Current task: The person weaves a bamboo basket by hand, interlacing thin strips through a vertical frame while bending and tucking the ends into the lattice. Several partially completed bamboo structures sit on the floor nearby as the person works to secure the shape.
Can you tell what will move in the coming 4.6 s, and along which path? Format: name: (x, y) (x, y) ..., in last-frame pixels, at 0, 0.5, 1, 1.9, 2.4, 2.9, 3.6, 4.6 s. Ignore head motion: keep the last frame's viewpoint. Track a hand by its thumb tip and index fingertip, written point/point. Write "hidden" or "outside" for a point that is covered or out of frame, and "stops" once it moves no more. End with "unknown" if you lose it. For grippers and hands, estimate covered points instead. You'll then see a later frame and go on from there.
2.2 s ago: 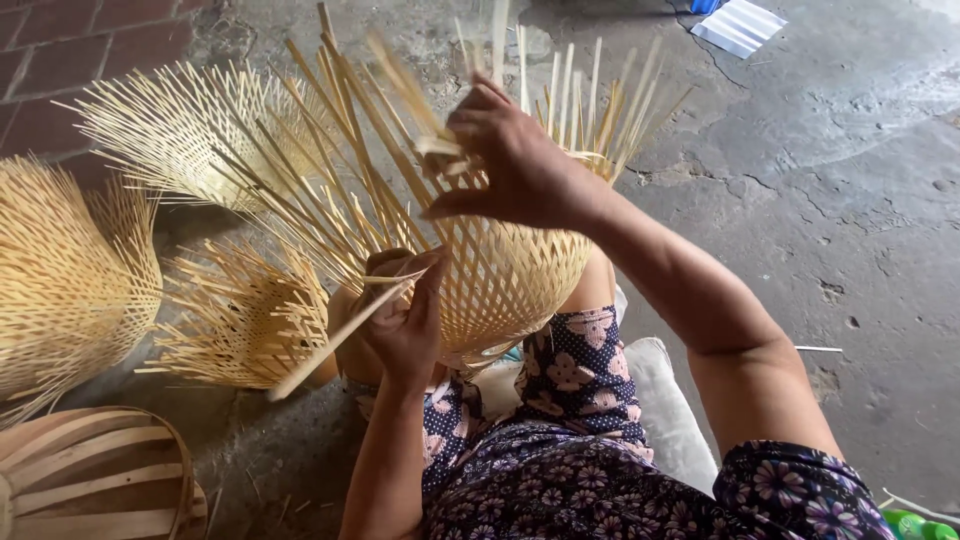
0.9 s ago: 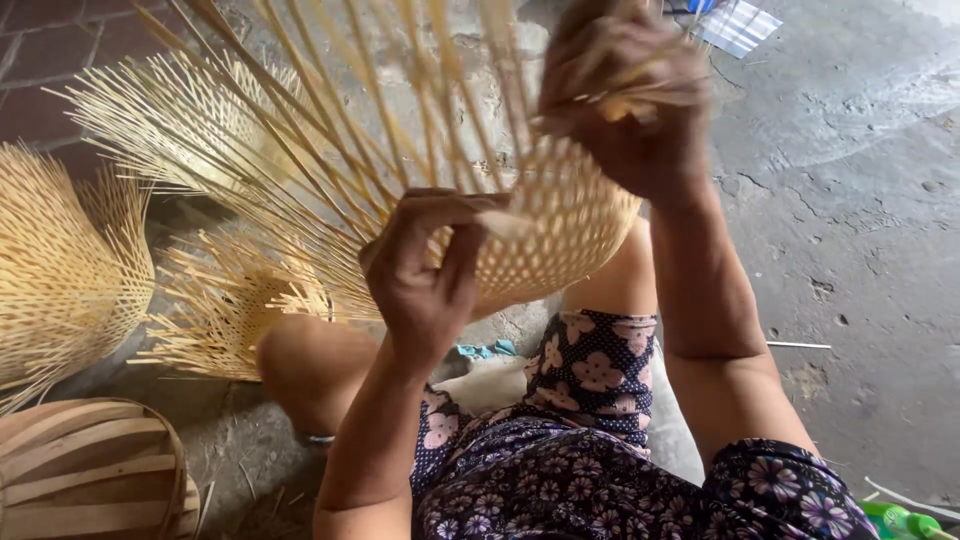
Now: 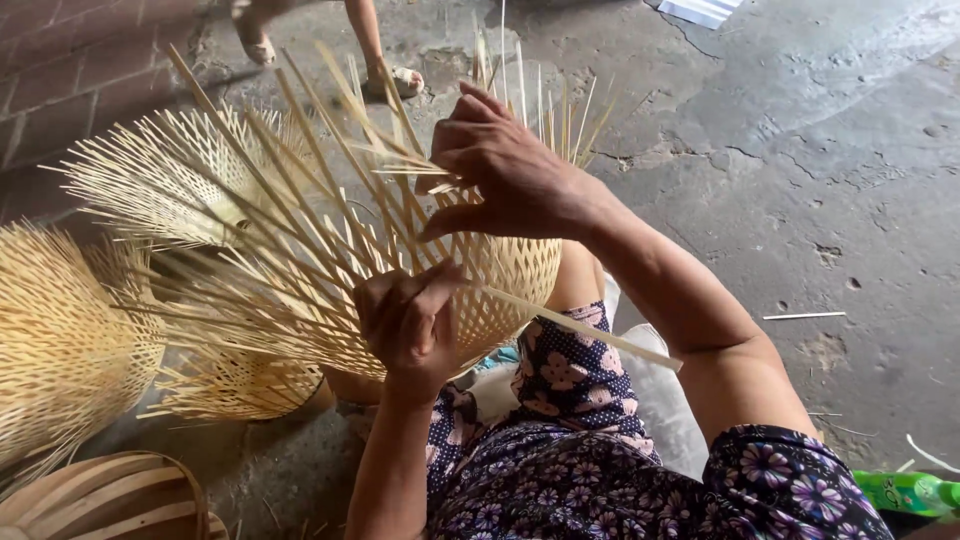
partly woven bamboo basket: (438, 258) (431, 273) (423, 268) (425, 270) (430, 263) (425, 275) (430, 266) (418, 264)
left hand: (454, 270)/(443, 279) (437, 257)/(421, 258) (389, 267)/(357, 238) (419, 277)/(398, 259) (431, 284)/(433, 289) (426, 271)/(409, 271) (426, 282)/(428, 287) (358, 280)/(322, 253)
right hand: (428, 233)/(428, 195) (446, 249)/(434, 221) (413, 212)/(423, 174) (411, 217)/(428, 189) (437, 242)/(442, 191) (432, 258)/(421, 223) (415, 247)/(432, 208) (417, 195)/(435, 181)

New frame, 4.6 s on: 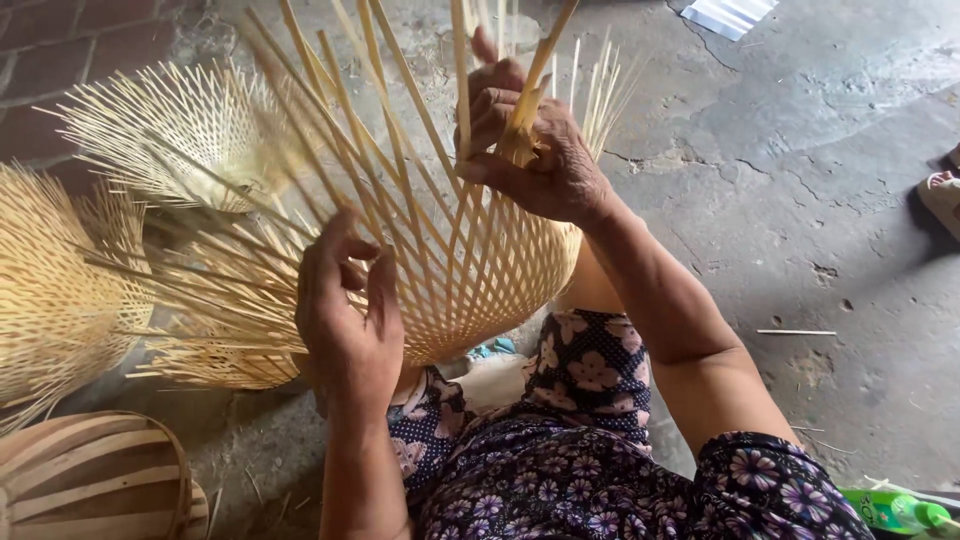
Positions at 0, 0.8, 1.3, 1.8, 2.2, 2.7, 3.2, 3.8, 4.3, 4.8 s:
partly woven bamboo basket: (447, 240) (445, 253) (447, 252) (445, 252) (448, 246) (445, 249) (444, 262) (441, 255) (439, 265) (444, 250)
left hand: (383, 250)/(350, 219) (429, 255)/(397, 229) (433, 259)/(396, 242) (436, 256)/(426, 257) (452, 266)/(438, 278) (452, 261)/(448, 271) (446, 255)/(433, 257) (439, 269)/(419, 278) (442, 263)/(424, 262) (433, 250)/(425, 257)
right hand: (455, 168)/(475, 155) (443, 172)/(459, 163) (442, 171)/(458, 162) (438, 185)/(444, 162) (442, 214)/(442, 149) (451, 212)/(456, 163) (447, 241)/(461, 213) (427, 219)/(436, 187) (439, 248)/(446, 211) (476, 168)/(465, 160)

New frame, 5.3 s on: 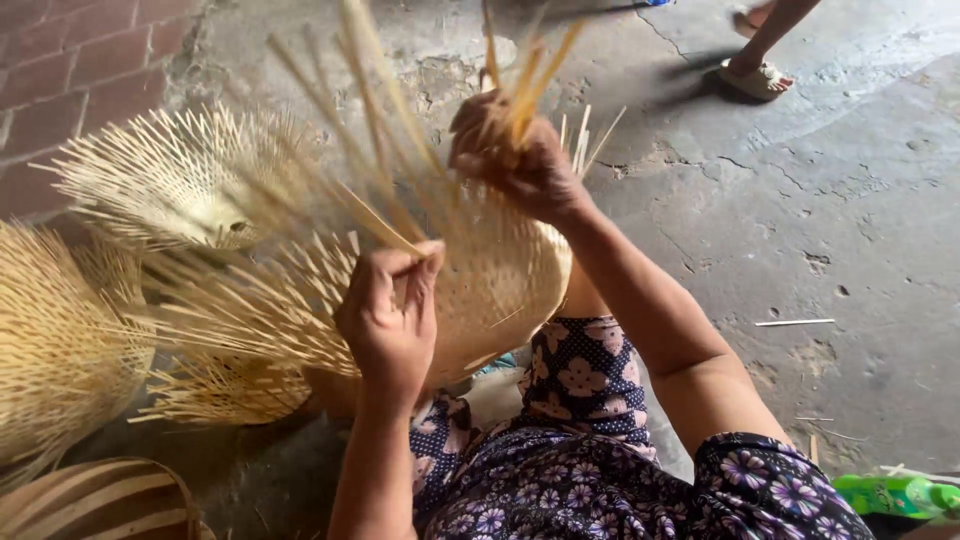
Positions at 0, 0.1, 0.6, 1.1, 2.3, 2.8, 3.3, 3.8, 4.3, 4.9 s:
partly woven bamboo basket: (447, 267) (447, 270) (459, 240) (446, 271) (425, 283) (428, 280) (428, 285) (432, 280) (425, 288) (425, 287)
left hand: (445, 257)/(433, 260) (433, 262)/(424, 264) (491, 239)/(484, 246) (446, 272)/(436, 268) (422, 285)/(378, 264) (436, 286)/(423, 281) (435, 272)/(420, 273) (435, 286)/(419, 289) (434, 278)/(415, 277) (420, 293)/(408, 281)
right hand: (479, 162)/(475, 129) (448, 177)/(446, 155) (559, 134)/(561, 136) (451, 191)/(450, 157) (436, 213)/(450, 197) (440, 232)/(437, 202) (448, 253)/(452, 226) (431, 235)/(440, 203) (443, 255)/(443, 226) (427, 221)/(439, 200)

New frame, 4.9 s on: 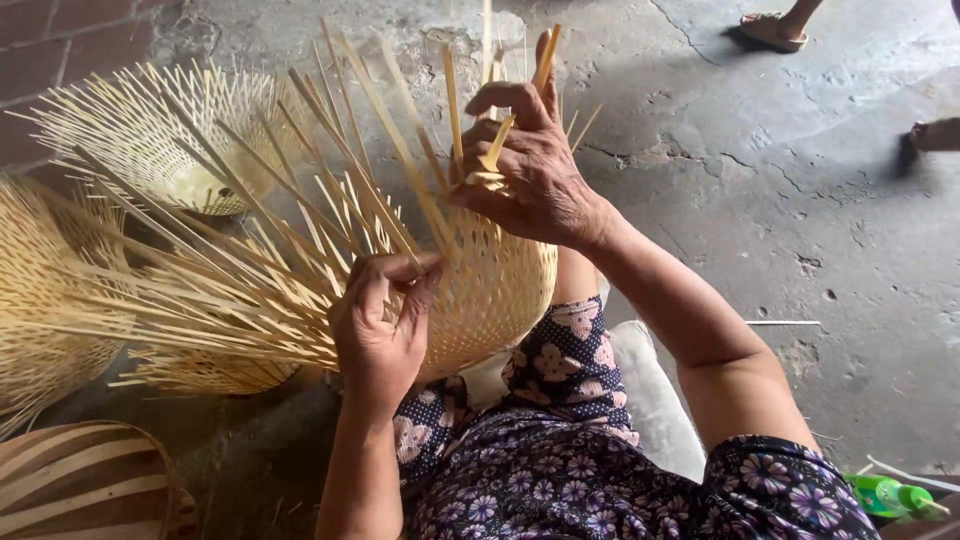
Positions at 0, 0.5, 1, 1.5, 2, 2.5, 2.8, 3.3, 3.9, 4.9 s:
left hand: (435, 273)/(425, 259) (448, 275)/(406, 298) (442, 266)/(426, 259) (431, 287)/(412, 264) (384, 261)/(347, 231) (416, 251)/(395, 229) (409, 257)/(391, 244) (425, 252)/(402, 233) (446, 253)/(438, 250) (456, 263)/(461, 268)
right hand: (447, 198)/(463, 176) (436, 224)/(448, 173) (451, 241)/(445, 216) (431, 196)/(443, 173) (467, 177)/(476, 177) (489, 143)/(491, 149) (477, 148)/(483, 147) (464, 157)/(473, 155) (455, 176)/(460, 165) (455, 225)/(466, 192)

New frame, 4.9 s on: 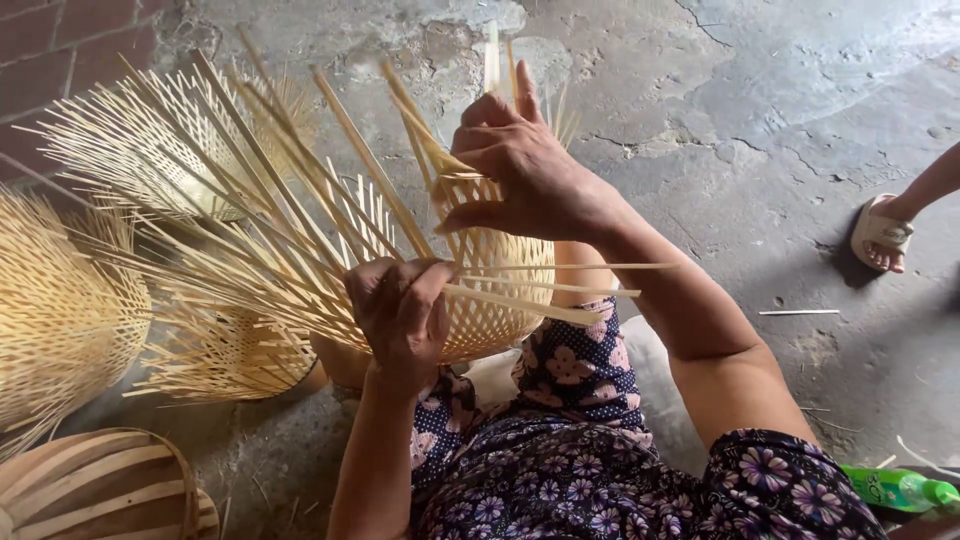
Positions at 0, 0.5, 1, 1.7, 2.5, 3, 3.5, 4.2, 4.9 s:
left hand: (446, 265)/(450, 270) (433, 255)/(418, 252) (439, 267)/(435, 270) (431, 255)/(419, 260) (434, 268)/(436, 275) (426, 259)/(412, 259) (428, 251)/(409, 254) (441, 273)/(418, 266) (414, 247)/(386, 243)
right hand: (442, 226)/(452, 191) (446, 227)/(443, 195) (428, 193)/(443, 176) (439, 235)/(447, 213) (419, 220)/(420, 184) (430, 237)/(437, 224) (440, 170)/(457, 168) (429, 184)/(446, 172) (416, 210)/(429, 182)

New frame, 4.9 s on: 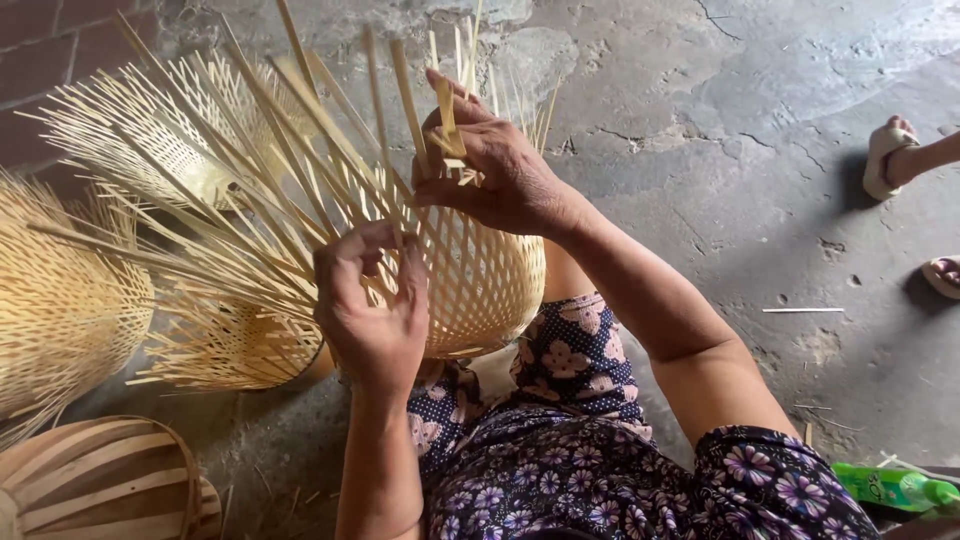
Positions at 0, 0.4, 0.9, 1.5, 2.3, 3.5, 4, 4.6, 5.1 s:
partly woven bamboo basket: (435, 249) (428, 253) (417, 262) (421, 258) (416, 255) (423, 253) (425, 256) (430, 258) (436, 256)
left hand: (412, 245)/(383, 240) (428, 269)/(424, 278) (423, 257)/(392, 250) (371, 279)/(333, 248) (361, 276)/(315, 234) (375, 277)/(348, 253) (388, 272)/(368, 249) (407, 270)/(389, 259) (421, 273)/(408, 279)
right hand: (414, 207)/(427, 180) (408, 229)/(404, 185) (410, 243)/(405, 208) (405, 204)/(426, 180) (403, 200)/(429, 183) (405, 196)/(431, 179) (403, 202)/(430, 180) (399, 211)/(420, 186) (402, 216)/(413, 174)

